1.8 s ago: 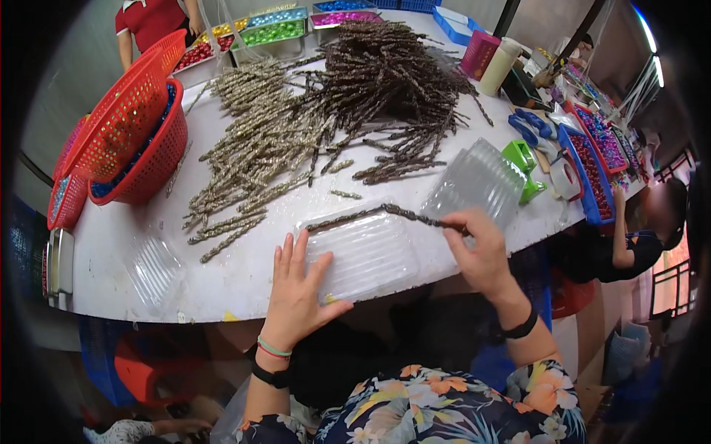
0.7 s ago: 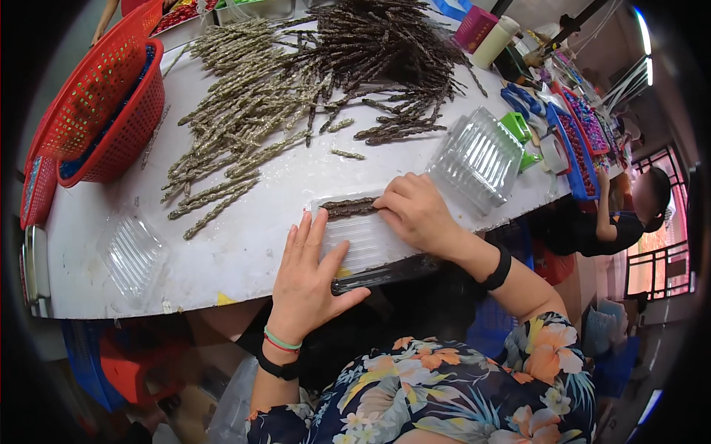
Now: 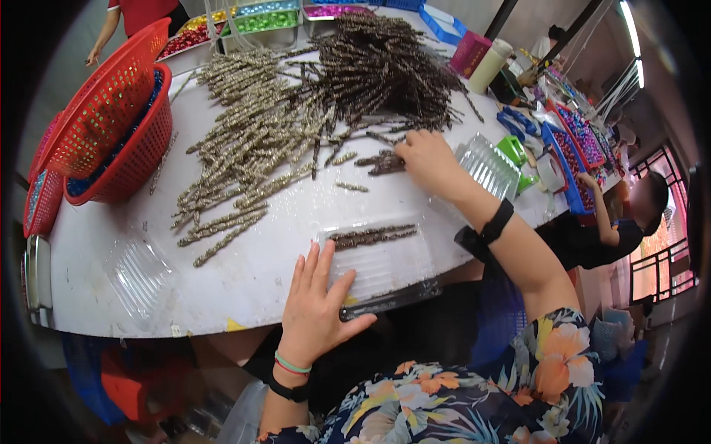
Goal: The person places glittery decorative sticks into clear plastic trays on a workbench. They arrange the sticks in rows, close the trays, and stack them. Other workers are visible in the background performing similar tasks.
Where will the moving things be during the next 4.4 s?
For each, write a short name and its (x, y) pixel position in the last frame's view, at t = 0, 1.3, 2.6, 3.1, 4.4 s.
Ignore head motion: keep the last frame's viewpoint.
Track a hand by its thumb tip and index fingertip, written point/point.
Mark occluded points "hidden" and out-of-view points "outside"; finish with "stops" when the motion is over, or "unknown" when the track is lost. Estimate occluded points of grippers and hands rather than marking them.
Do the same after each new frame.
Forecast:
dark brown glitter stick: (391, 159) (365, 246) stops
dark brown glitter stick: hidden (401, 172) (366, 252) (374, 251) (374, 251)
dark brown glitter stick: hidden hidden (384, 160) (385, 160) (364, 260)
right hand: (408, 158)/(402, 155) (385, 249)/(386, 244) (388, 251)/(387, 246) (405, 164)/(399, 160) (381, 262)/(379, 255)

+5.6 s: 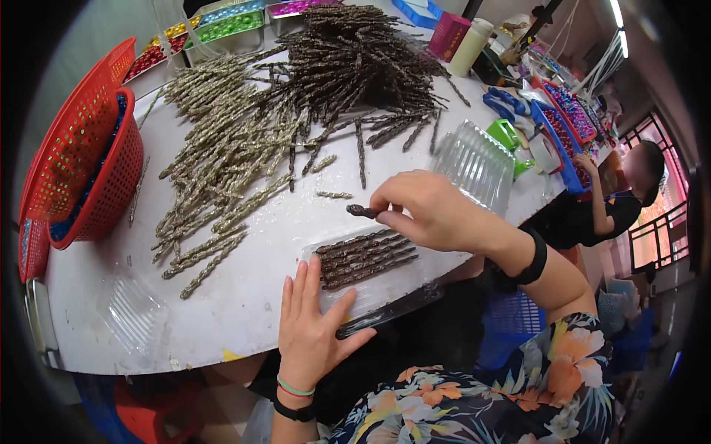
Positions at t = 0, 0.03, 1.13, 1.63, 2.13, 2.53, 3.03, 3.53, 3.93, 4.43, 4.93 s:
clear ribbed plastic tray: (372, 274) (370, 272) (374, 268) (375, 272) (370, 260) (370, 261) (381, 268) (369, 271) (369, 271) (348, 274) (337, 267)
dark brown glitter stick: (372, 213) (367, 217) (376, 269) hidden hidden hidden hidden (329, 261) stops
left hand: (367, 330)/(349, 295) (367, 331)/(348, 295) (353, 330)/(306, 267) (342, 305)/(302, 253) (340, 273)/(318, 233) (344, 271)/(323, 234) (362, 284)/(333, 241) (342, 323)/(290, 278) (346, 334)/(310, 286) (340, 331)/(305, 284) (337, 323)/(299, 280)
right hand: (380, 221)/(378, 211) (379, 222)/(376, 213) (401, 267)/(399, 240) (387, 265)/(386, 240) (376, 255)/(372, 234) (377, 253)/(373, 238) (401, 255)/(397, 243) (430, 236)/(423, 226) (427, 242)/(421, 237) (410, 260)/(398, 243) (325, 156)/(319, 152)

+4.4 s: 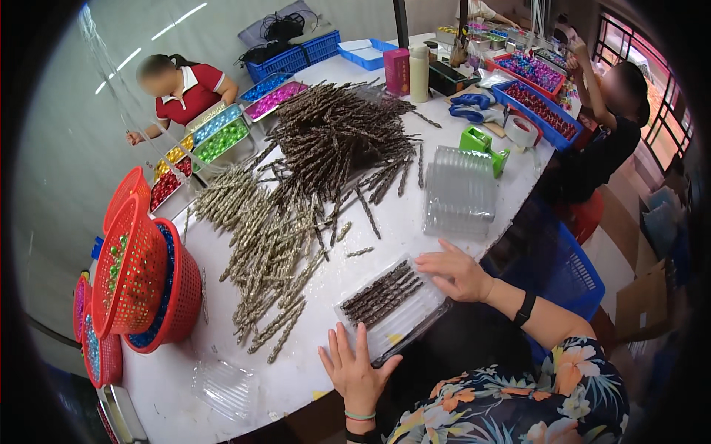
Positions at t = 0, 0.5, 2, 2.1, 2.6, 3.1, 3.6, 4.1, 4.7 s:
gold glitter stick: hidden (320, 229) (378, 310) stops
gold glitter stick: hidden hidden (303, 283) (303, 283) (303, 283) (302, 282) (383, 314) (377, 310) (377, 310)
left hand: (399, 353)/(360, 325) (395, 347)/(354, 324) (396, 351)/(333, 319) (394, 351)/(332, 319) (395, 348)/(343, 317) stops
right hand: (436, 278)/(421, 269) (340, 227)/(335, 225) (415, 278)/(410, 277) (412, 279)/(408, 276) (405, 286)/(403, 284) (327, 250)/(324, 248) (420, 287)/(418, 282) (354, 264)/(350, 264) (327, 254)/(327, 253)

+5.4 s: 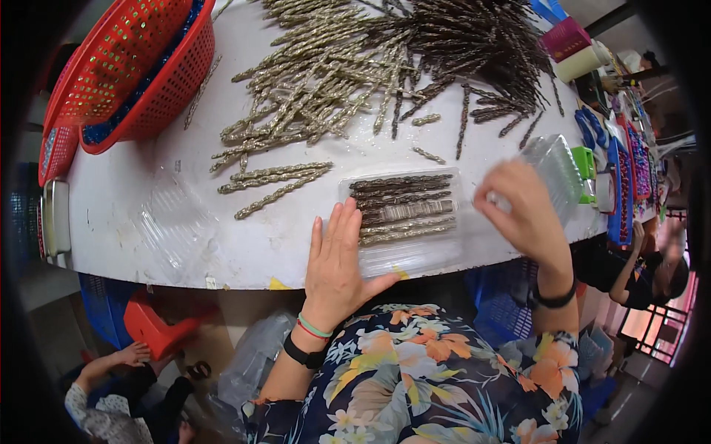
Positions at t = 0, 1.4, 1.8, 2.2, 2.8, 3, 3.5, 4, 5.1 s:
gold glitter stick: (407, 226) (407, 226) (407, 226) (407, 226) (407, 226) (407, 226) (407, 226) (407, 226) (415, 215)
gold glitter stick: (409, 210) (407, 239) (407, 239) (407, 239) (407, 239) (407, 239) (407, 239) hidden (409, 232)
gold glitter stick: hidden (423, 238) (404, 249) (408, 249) (408, 249) (408, 249) (408, 249) hidden (401, 243)
pair of gold glitter sticks: hidden hidden (344, 103) (331, 104) (486, 170) (460, 225) (391, 263) (393, 263) (408, 254)
right hand: (481, 203)/(487, 199) (485, 231)/(490, 225) (446, 245)/(450, 243) (349, 113)/(331, 100) (478, 183)/(470, 162) (464, 235)/(455, 221) (415, 256)/(415, 249) (393, 268)/(389, 260) (414, 260)/(413, 252)

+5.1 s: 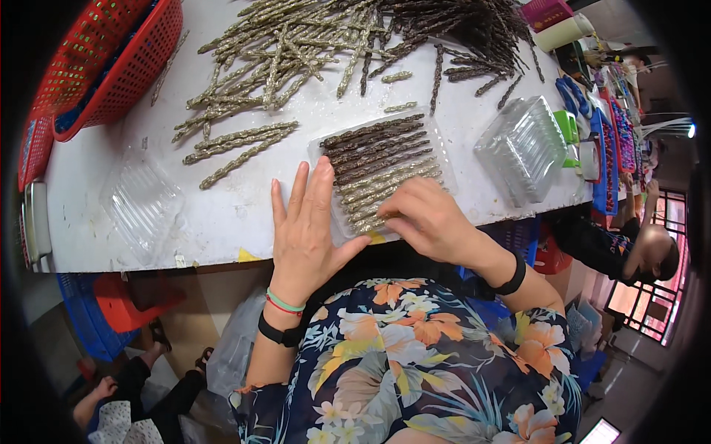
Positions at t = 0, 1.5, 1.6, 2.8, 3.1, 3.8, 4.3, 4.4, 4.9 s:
clear ribbed plastic tray: (384, 172) (384, 170) (385, 168) (383, 173) (370, 173) (386, 182) stops
gold glitter stick: (375, 205) hidden hidden (392, 202) (392, 202) (393, 203) (393, 203) (393, 203) hidden
pair of gold glitter sticks: (383, 218) hidden hidden (395, 211) (382, 209) (397, 214) (397, 214) (397, 214) hidden
stack of clear plastic lids: hidden (162, 106) (162, 106) (162, 106) (162, 106) (162, 106) (162, 93) (161, 81) (549, 127)
left hand: (356, 239)/(327, 165) (364, 234)/(342, 173) (363, 235)/(342, 174) (348, 235)/(355, 223) (340, 236)/(347, 221) (222, 149)/(194, 110) (166, 129)/(159, 126) (157, 120)/(150, 119) (449, 119)/(458, 109)
right hand: (391, 223)/(389, 215) (455, 179)/(460, 174) (456, 183)/(460, 177) (433, 195)/(434, 191) (439, 202)/(443, 199) (485, 210)/(484, 214) (453, 202)/(452, 208) (446, 202)/(445, 208) (477, 133)/(504, 104)

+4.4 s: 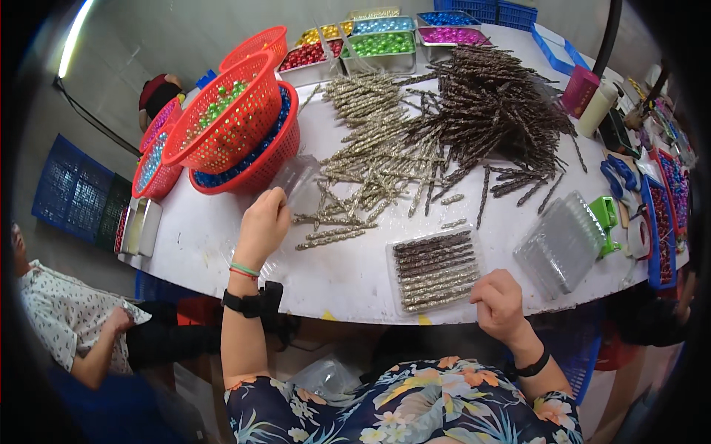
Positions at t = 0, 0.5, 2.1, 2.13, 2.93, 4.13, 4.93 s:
stack of clear plastic lids: (291, 186) (503, 228) (636, 184) (635, 182) (623, 165) (592, 169) (638, 176)
clear plastic lid: hidden hidden hidden hidden (620, 169) (591, 227) (597, 208)
left hand: (284, 208)/(279, 206) (447, 233)/(448, 227) (596, 209)/(600, 164) (593, 207)/(598, 163) (587, 168)/(598, 152) (559, 155)/(571, 147) (595, 187)/(614, 181)
right hand: (482, 295)/(478, 299) (489, 238)/(498, 215) (606, 195)/(603, 209) (606, 194)/(604, 209) (604, 171)/(604, 187) (618, 227)/(615, 220) (602, 209)/(600, 192)

